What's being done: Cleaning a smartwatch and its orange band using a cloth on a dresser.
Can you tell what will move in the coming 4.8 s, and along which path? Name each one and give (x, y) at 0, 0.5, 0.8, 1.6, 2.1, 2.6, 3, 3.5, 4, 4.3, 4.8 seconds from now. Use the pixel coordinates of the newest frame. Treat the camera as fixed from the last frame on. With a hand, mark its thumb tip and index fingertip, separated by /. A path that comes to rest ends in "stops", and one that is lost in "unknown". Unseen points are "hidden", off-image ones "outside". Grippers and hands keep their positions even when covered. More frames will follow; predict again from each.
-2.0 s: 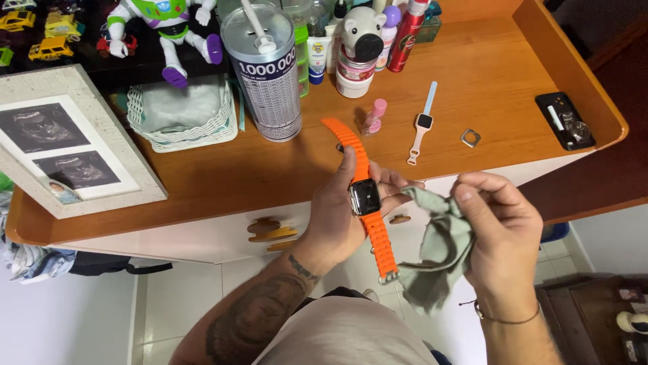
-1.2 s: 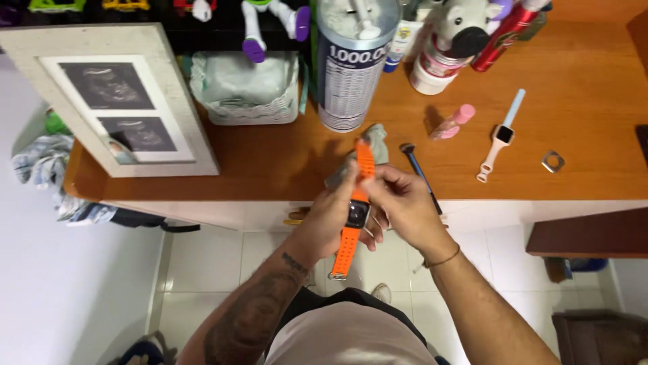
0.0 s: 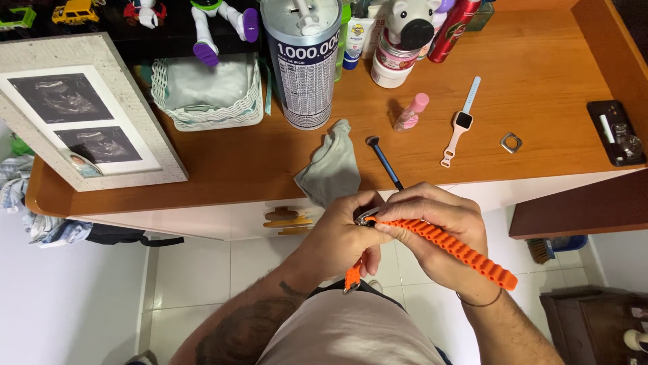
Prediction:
smartwatch with orange band: (367, 218) (368, 220) (372, 208) (379, 212) (382, 218) (382, 220) (382, 220) (381, 221) (377, 224) (376, 223) (386, 220)
left hand: (393, 232)/(386, 228) (394, 236)/(389, 231) (392, 226)/(392, 208) (375, 215)/(371, 200) (375, 220)/(376, 214) (374, 222)/(368, 219) (376, 221)/(374, 212) (377, 223)/(368, 218) (370, 225)/(364, 215) (371, 225)/(364, 217) (379, 230)/(384, 218)
right hand: (381, 229)/(382, 215) (385, 232)/(385, 220) (394, 217)/(397, 203) (388, 211)/(391, 200) (388, 214)/(392, 206) (387, 215)/(392, 211) (387, 216)/(392, 209) (382, 221)/(387, 209) (391, 231)/(386, 209) (383, 230)/(384, 216) (396, 215)/(396, 203)

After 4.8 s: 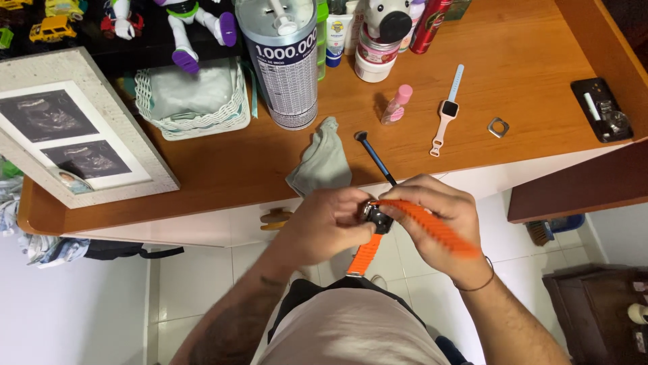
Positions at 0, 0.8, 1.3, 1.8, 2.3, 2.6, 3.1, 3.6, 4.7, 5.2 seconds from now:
smartwatch with orange band: (377, 216) (386, 208) (389, 205) (394, 208) (391, 209) (395, 211) (369, 201) (301, 194) (313, 181) (282, 180)
left hand: (371, 226)/(375, 214) (390, 210)/(405, 242) (386, 228)/(403, 225) (385, 237)/(401, 232) (387, 232)/(401, 232) (392, 236)/(410, 231) (382, 212)/(392, 203) (310, 186)/(320, 184) (285, 158)/(334, 161) (295, 182)/(296, 167)
right hand: (386, 210)/(385, 198) (409, 182)/(402, 178) (422, 178)/(408, 177) (427, 178)/(404, 168) (413, 177)/(408, 175) (418, 174)/(413, 176) (387, 169)/(380, 169) (335, 174)/(346, 149) (330, 203)/(323, 196) (326, 160)/(328, 145)

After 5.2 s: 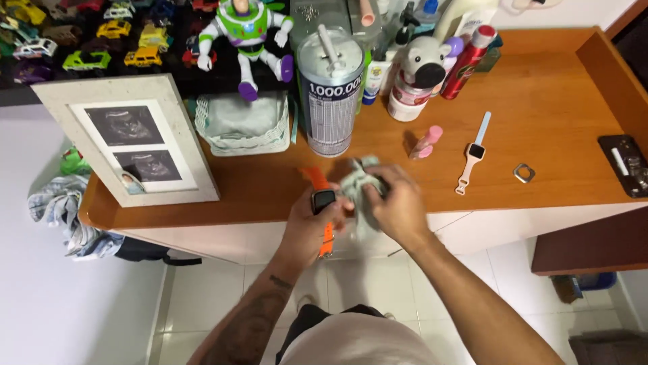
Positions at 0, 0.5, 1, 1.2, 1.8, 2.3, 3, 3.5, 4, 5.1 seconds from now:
smartwatch with orange band: (323, 201) (341, 206) (354, 207) (360, 210) (442, 215) (493, 214) (509, 205) (483, 204) (438, 209) (451, 211)
silver watch back cover: (523, 173) (523, 173) (523, 173) (523, 173) (523, 173) (543, 179) (552, 174) (505, 208) (444, 208) (455, 211)
left hand: (335, 204)/(337, 190) (327, 186)/(355, 200) (328, 175)/(369, 199) (362, 198)/(378, 206) (467, 225)/(459, 214) (507, 208)/(510, 204) (496, 167)/(522, 193) (477, 156)/(513, 192) (440, 167)/(476, 203) (462, 230)/(489, 206)
right hand: (367, 186)/(369, 172) (349, 226)/(358, 203) (349, 236)/(369, 207) (369, 220)/(384, 193) (451, 216)/(450, 209) (534, 189)/(557, 175) (558, 171)/(561, 162) (517, 209)/(513, 202) (446, 206)/(446, 194) (464, 214)/(469, 201)

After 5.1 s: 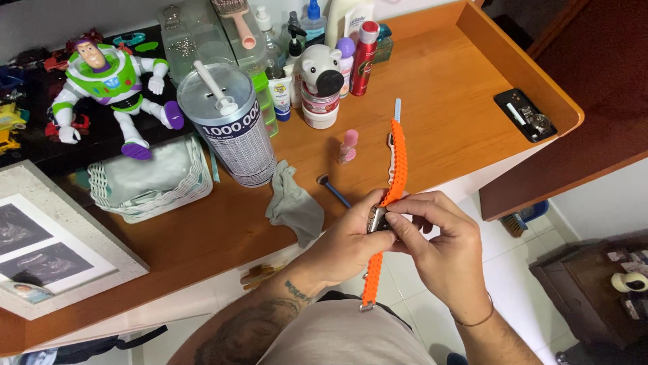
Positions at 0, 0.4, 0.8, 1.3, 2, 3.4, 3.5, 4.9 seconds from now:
smartwatch with orange band: (379, 220) (385, 230) (386, 217) (393, 222) (401, 220) (373, 218) (376, 221) (280, 229)
silver watch back cover: (383, 220) (390, 231) (390, 220) (397, 222) (405, 219) (379, 213) (382, 217) (411, 160)
left hand: (394, 236)/(410, 204) (404, 250)/(409, 184) (384, 232)/(386, 222) (391, 233)/(396, 220) (395, 233)/(403, 218) (364, 180)/(391, 213) (365, 181)/(392, 215) (258, 203)/(295, 218)
right hand: (391, 221)/(391, 207) (401, 235)/(401, 220) (401, 225)/(406, 211) (412, 218)/(405, 207) (419, 213)/(409, 205) (372, 228)/(381, 199) (372, 232)/(379, 199) (294, 192)/(291, 176)

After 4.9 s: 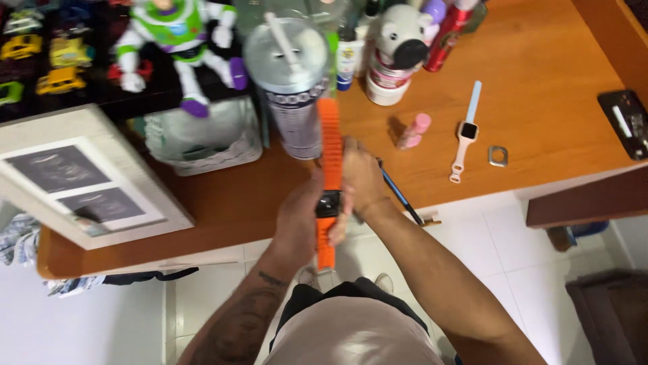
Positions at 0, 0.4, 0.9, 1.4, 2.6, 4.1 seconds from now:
smartwatch with orange band: (328, 204) (300, 200) (343, 205) (358, 209) (357, 224) (357, 199)
gray-green cleaning cloth: hidden (359, 194) (366, 229) (397, 227) (370, 249) (414, 235)
left hand: (311, 173)/(346, 196) (268, 158)/(325, 183) (308, 155)/(372, 184) (334, 159)/(392, 185) (344, 171)/(406, 152) (386, 196)/(388, 192)
right hand: (344, 166)/(345, 149) (378, 182)/(368, 161) (368, 220)/(368, 184) (370, 209)/(395, 193) (394, 235)/(369, 213) (412, 206)/(415, 184)

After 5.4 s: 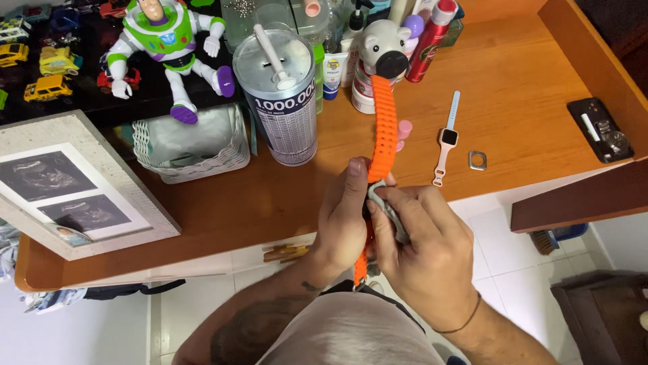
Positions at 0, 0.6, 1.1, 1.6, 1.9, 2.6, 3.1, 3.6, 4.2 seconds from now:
smartwatch with orange band: (372, 208) (368, 191) (376, 194) (385, 197) (389, 199) stops
gray-green cleaning cloth: (389, 215) (388, 230) (421, 252) (440, 233) (410, 220) (415, 238) (399, 266) (399, 260) (395, 278)
left hand: (348, 161)/(388, 181) (342, 150)/(377, 176) (344, 141)/(398, 180) (353, 140)/(408, 184) (362, 144)/(409, 189) (364, 158)/(412, 201) (369, 161)/(411, 203) (363, 160)/(407, 206) (361, 157)/(404, 195)
right hand: (370, 208)/(380, 192) (374, 216)/(377, 206) (432, 202)/(413, 196) (433, 208)/(438, 195) (391, 227)/(395, 212) (403, 211)/(414, 202) (400, 239)/(387, 214) (404, 217)/(391, 196) (402, 237)/(393, 218)

